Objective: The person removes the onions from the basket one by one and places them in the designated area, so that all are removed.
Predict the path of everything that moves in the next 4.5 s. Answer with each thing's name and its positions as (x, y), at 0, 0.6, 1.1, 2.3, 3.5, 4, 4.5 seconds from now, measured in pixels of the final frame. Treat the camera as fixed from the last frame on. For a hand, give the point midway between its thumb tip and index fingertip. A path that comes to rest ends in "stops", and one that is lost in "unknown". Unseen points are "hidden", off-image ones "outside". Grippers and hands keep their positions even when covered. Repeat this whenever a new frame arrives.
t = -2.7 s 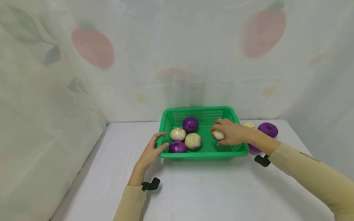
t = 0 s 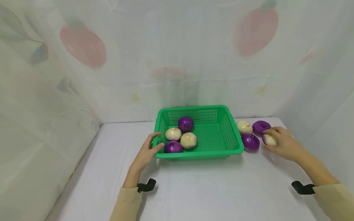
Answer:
white onion with purple patch: (271, 139) (270, 143) (269, 144) (274, 146) stops
right hand: (262, 141) (259, 145) (258, 145) (258, 137) (234, 137) (231, 138) (230, 138)

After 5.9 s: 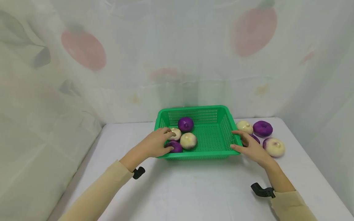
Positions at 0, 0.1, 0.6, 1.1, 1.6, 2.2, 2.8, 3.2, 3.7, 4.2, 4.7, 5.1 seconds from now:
purple onion: (174, 148) (174, 148) (174, 147) (175, 145) (174, 142) (168, 131) (152, 125) (145, 124) (144, 126) (147, 130) stops
left hand: (170, 143) (171, 143) (174, 147) (176, 147) (174, 144) (168, 133) (152, 127) (144, 125) (142, 127) (147, 130) (150, 130) (148, 128)

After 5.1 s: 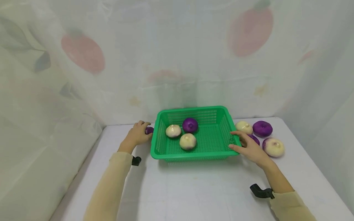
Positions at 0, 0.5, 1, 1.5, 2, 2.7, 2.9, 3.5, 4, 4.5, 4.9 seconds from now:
small white onion: (173, 131) (173, 131) (173, 131) (173, 131) (173, 131) (174, 130) (174, 130) (174, 131) (175, 124) (171, 120) (164, 119)
left hand: (147, 129) (145, 122) (155, 120) (166, 120) (173, 119) (174, 123) (176, 126) (177, 131) (178, 127) (174, 123) (167, 122)

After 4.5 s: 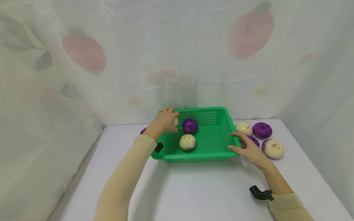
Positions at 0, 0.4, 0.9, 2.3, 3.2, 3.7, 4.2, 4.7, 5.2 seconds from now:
small white onion: (171, 121) (164, 119) (152, 119) (131, 134) (132, 136) stops
left hand: (174, 124) (167, 122) (153, 121) (132, 134) (133, 134) (133, 128) (139, 121) (152, 121) (162, 122)

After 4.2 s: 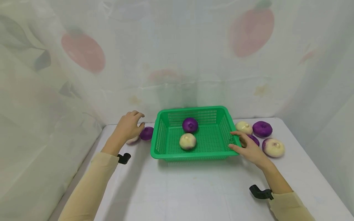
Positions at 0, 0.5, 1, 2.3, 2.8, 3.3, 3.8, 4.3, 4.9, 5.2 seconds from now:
round white onion: (188, 141) (188, 141) (188, 141) (188, 141) (188, 141) (189, 142) (188, 140) (185, 138) (179, 135) (174, 133)
left hand: (139, 120) (152, 121) (162, 122) (184, 136) (188, 139) (191, 144) (189, 142) (187, 139) (180, 138) (175, 136)

